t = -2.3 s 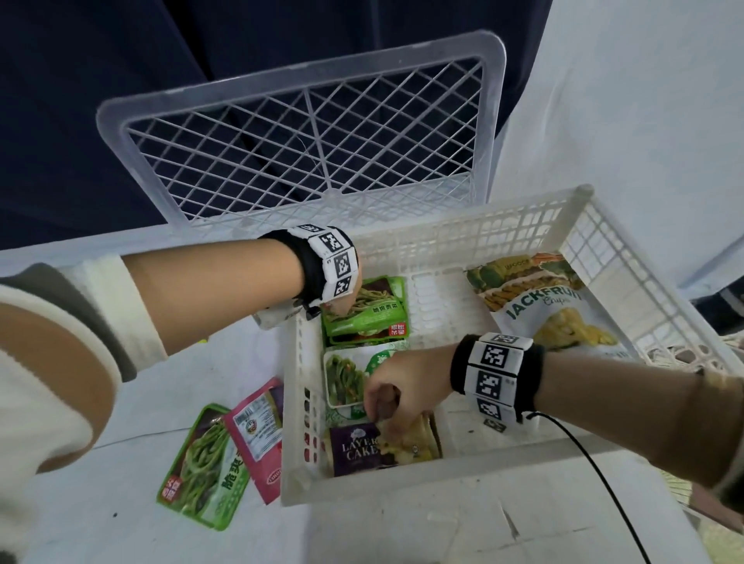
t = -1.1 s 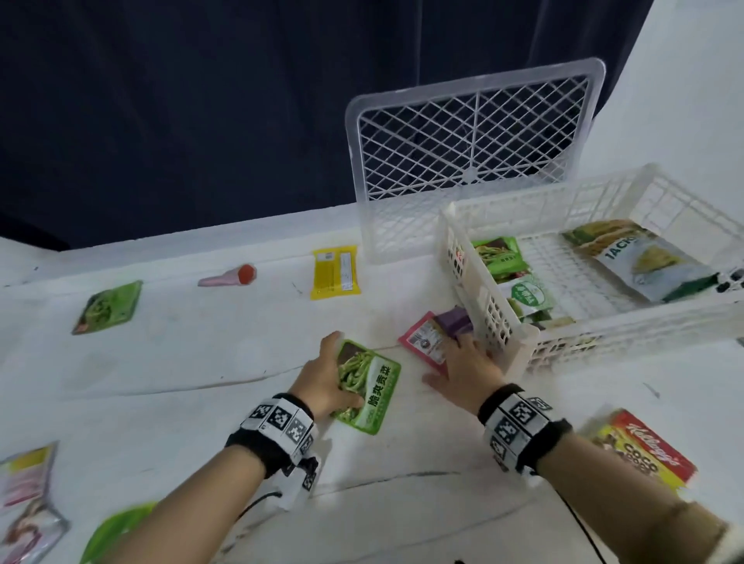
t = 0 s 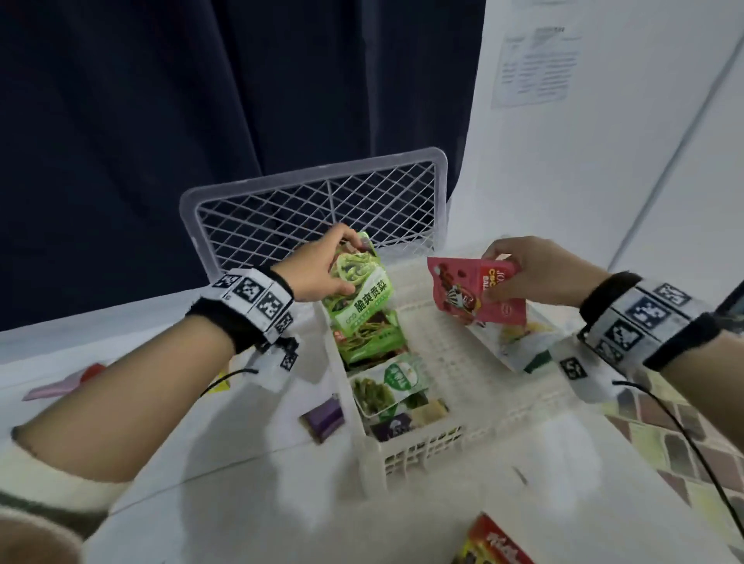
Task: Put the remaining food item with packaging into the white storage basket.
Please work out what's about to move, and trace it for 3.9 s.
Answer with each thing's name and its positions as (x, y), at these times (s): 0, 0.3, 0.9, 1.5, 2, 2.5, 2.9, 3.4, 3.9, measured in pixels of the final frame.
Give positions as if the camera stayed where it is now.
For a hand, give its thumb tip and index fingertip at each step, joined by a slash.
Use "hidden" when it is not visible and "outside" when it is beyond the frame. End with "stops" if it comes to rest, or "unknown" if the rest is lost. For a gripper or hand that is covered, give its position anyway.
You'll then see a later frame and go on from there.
green vegetable snack packet: (356, 286) (405, 299) (397, 331) (381, 342) (369, 331) stops
pink choco ball pouch: (474, 291) (464, 298) (426, 319) (414, 323) (422, 319) stops
white and red Pops packet: outside outside outside outside outside outside outside outside (29, 542)
clear corn candy packet with green leaves: outside outside outside outside outside outside outside outside (139, 492)
left hand: (355, 293)/(359, 252) (401, 299)/(408, 283) (379, 314)/(382, 303) (354, 353)/(356, 351) (388, 298)/(387, 289) outside outside outside (29, 545)/(33, 527)
right hand: (485, 297)/(484, 275) (473, 298)/(458, 279) (442, 312)/(428, 298) (439, 321)/(426, 320) (415, 304)/(409, 310) (151, 489)/(145, 483) outside outside (141, 497)/(180, 443)

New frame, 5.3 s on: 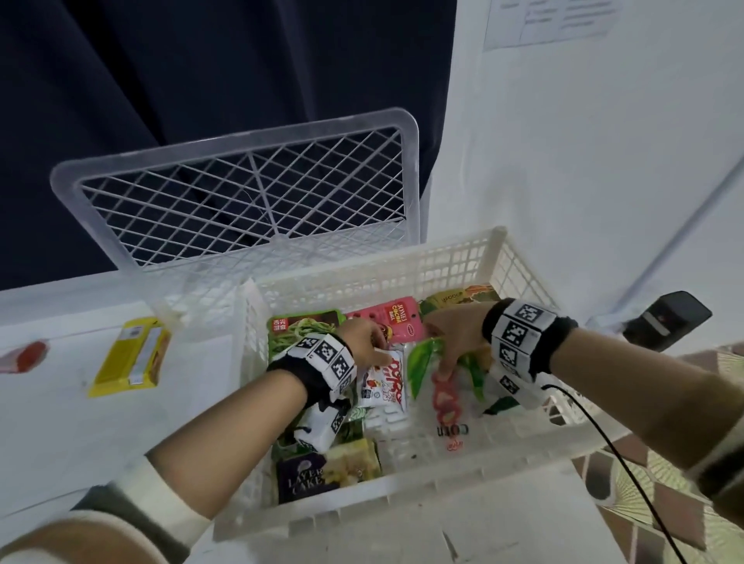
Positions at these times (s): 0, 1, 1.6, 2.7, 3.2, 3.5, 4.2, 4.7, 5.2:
small pink, white and yellow sachet: outside outside outside outside outside outside (392, 318) hidden hidden
green vegetable snack packet: outside outside outside outside outside (100, 324) (495, 294) (458, 288) (311, 334)
left hand: (396, 360)/(385, 350) (396, 377)/(384, 341) outside outside outside outside (383, 332)/(389, 310) (401, 348)/(389, 337) (237, 391)/(239, 335)
right hand: (441, 377)/(433, 350) (425, 363)/(418, 342) (36, 412)/(42, 401) outside outside (83, 330)/(83, 288) (517, 287)/(508, 267) (488, 273)/(476, 267) (324, 315)/(333, 303)

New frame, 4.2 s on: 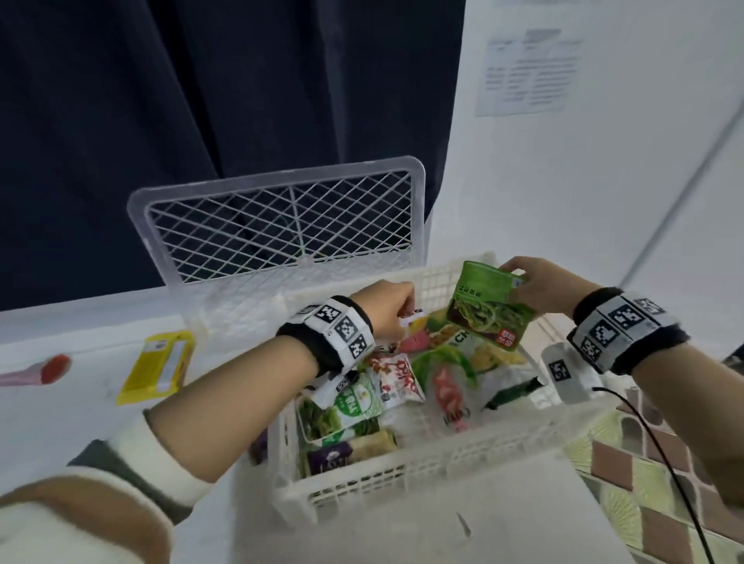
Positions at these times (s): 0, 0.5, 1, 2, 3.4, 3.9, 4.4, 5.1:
green vegetable snack packet: (491, 303) (460, 299) (326, 343) stops
pink cone snack with red top: (37, 372) (37, 372) (37, 372) (37, 372) (109, 365) (302, 294) (392, 289) (401, 326)
yellow Nabati wafer packet: (157, 366) (157, 366) (157, 366) (157, 366) (153, 342) (412, 314) (437, 369) (437, 419)
left hand: (402, 333)/(407, 315) (417, 347)/(405, 340) (280, 381)/(277, 337) (194, 383)/(204, 364) (106, 374)/(102, 367) (296, 309)/(295, 297) (390, 298)/(383, 283) (392, 334)/(390, 319)
right hand: (509, 296)/(501, 281) (484, 287)/(474, 284) (344, 324)/(350, 316) (230, 322)/(229, 318) (125, 332)/(143, 348) (401, 338)/(409, 304) (445, 353)/(412, 337) (449, 392)/(430, 384)

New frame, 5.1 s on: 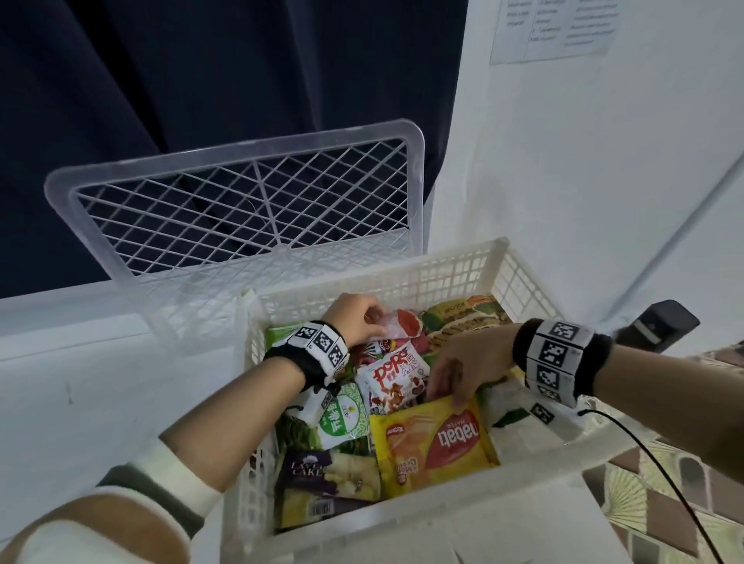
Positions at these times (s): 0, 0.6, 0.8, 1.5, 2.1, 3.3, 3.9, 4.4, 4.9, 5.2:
purple layer cake packet: hidden hidden hidden (238, 467) (239, 480) (321, 385) (331, 477) stops
Kellogg's Coco cereal box: outside outside outside outside outside (468, 327) (446, 354) (441, 386) (410, 369) (342, 335)
left hand: (385, 334)/(383, 315) (379, 347)/(384, 319) (386, 311)/(382, 299) (240, 488)/(253, 463) (239, 485)/(224, 483) (301, 383)/(306, 370) (341, 481)/(342, 471) (308, 487)/(327, 465) (311, 489)/(327, 471) (315, 480)/(330, 459)
right hand: (448, 411)/(427, 399) (453, 417)/(436, 400) (438, 393)/(427, 373) outside outside (449, 353)/(453, 293) (447, 365)/(454, 332) (449, 382)/(440, 355) (418, 363)/(416, 342) (353, 322)/(359, 311)

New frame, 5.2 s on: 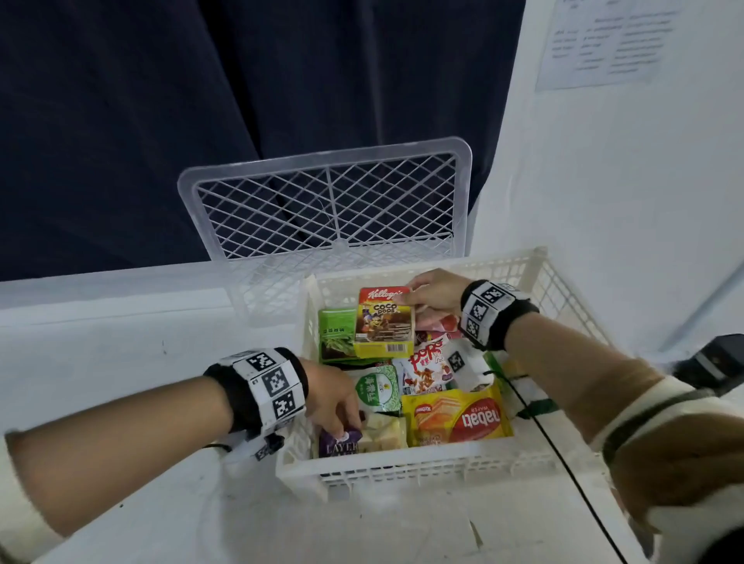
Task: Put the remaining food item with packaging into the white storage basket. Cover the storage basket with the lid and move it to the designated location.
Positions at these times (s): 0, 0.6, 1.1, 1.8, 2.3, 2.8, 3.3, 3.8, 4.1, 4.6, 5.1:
Kellogg's Coco cereal box: (385, 321) (344, 332) stops
translucent lattice basket lid: (338, 238) (338, 238) (338, 238) (351, 219) (408, 178) (443, 311) (438, 339) (449, 347) (447, 343) (446, 342) (441, 337)
left hand: (352, 430)/(366, 420) (348, 423)/(364, 421) (347, 351)/(355, 346) (177, 170)/(199, 182) (160, 144)/(165, 124) (274, 282)/(249, 247) (296, 354)/(291, 325) (291, 444)/(285, 371) (291, 411)/(287, 365) (288, 412)/(286, 374) (298, 379)/(293, 363)
right hand: (396, 307)/(402, 300) (345, 313)/(366, 317) (388, 270)/(389, 274) (514, 113)/(503, 147) (696, 125)/(737, 49) (661, 259)/(656, 235) (611, 323)/(596, 297) (690, 399)/(624, 342) (638, 370)/(617, 334) (640, 368)/(617, 333) (608, 339)/(606, 330)

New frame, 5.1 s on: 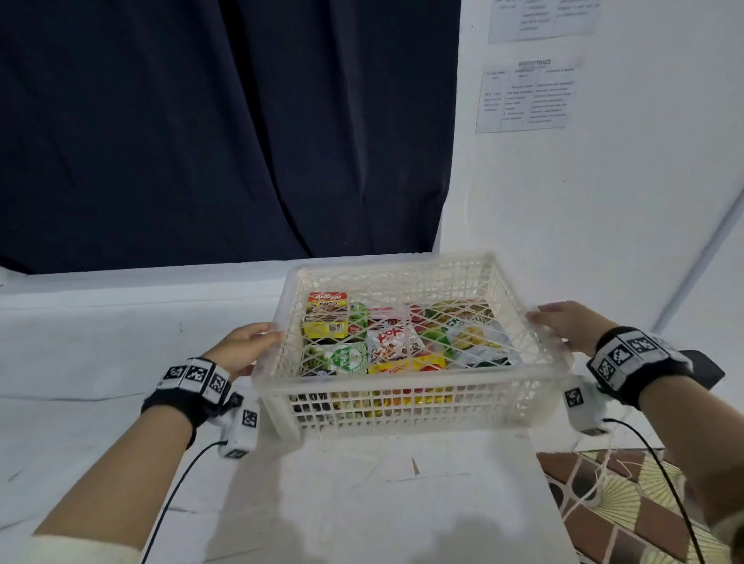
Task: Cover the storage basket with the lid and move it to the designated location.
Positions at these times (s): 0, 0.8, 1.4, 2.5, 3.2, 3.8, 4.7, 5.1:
translucent lattice basket lid: (403, 319) (405, 318) (371, 324) outside outside outside outside (30, 509)
white plastic storage basket: (407, 348) (408, 347) (378, 354) outside outside outside (3, 506) (45, 512)
left hand: (283, 333)/(281, 326) (286, 334)/(287, 339) (241, 352)/(245, 356) outside outside outside outside outside
right hand: (527, 316)/(531, 313) (532, 308)/(538, 329) (501, 303)/(504, 328) outside/(22, 384) outside outside (36, 502)/(34, 512) (75, 514)/(77, 519)

